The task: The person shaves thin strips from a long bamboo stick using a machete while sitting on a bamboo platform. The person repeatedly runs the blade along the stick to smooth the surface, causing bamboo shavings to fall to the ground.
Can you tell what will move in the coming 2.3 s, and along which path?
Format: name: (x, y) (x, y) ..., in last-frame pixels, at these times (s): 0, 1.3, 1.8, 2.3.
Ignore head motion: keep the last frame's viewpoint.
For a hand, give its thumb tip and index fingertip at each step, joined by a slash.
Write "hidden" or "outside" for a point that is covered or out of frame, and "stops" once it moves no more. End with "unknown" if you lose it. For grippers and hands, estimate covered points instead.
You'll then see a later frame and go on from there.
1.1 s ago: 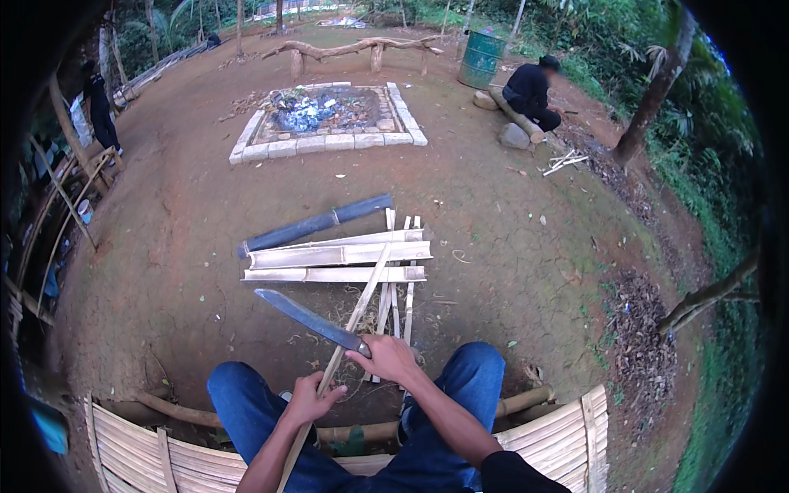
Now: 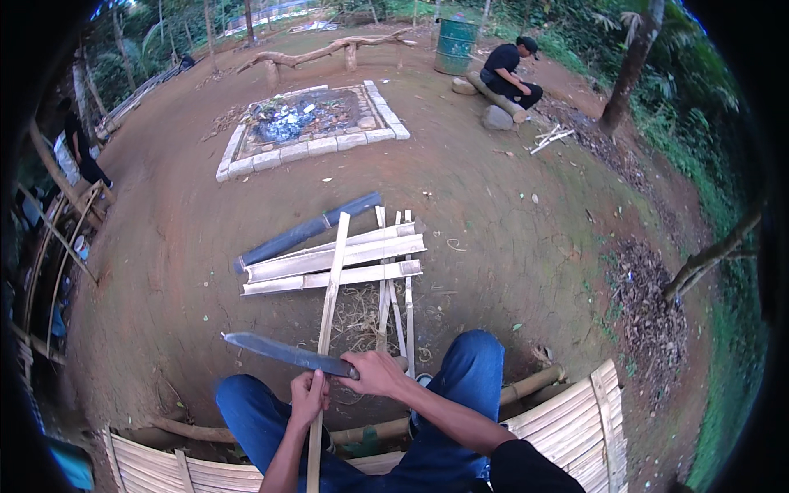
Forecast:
machete: (298, 356) (307, 378) stops
right hand: (341, 380)/(345, 360) (483, 456)/(486, 452) (491, 451)/(483, 457) (494, 452)/(483, 455)

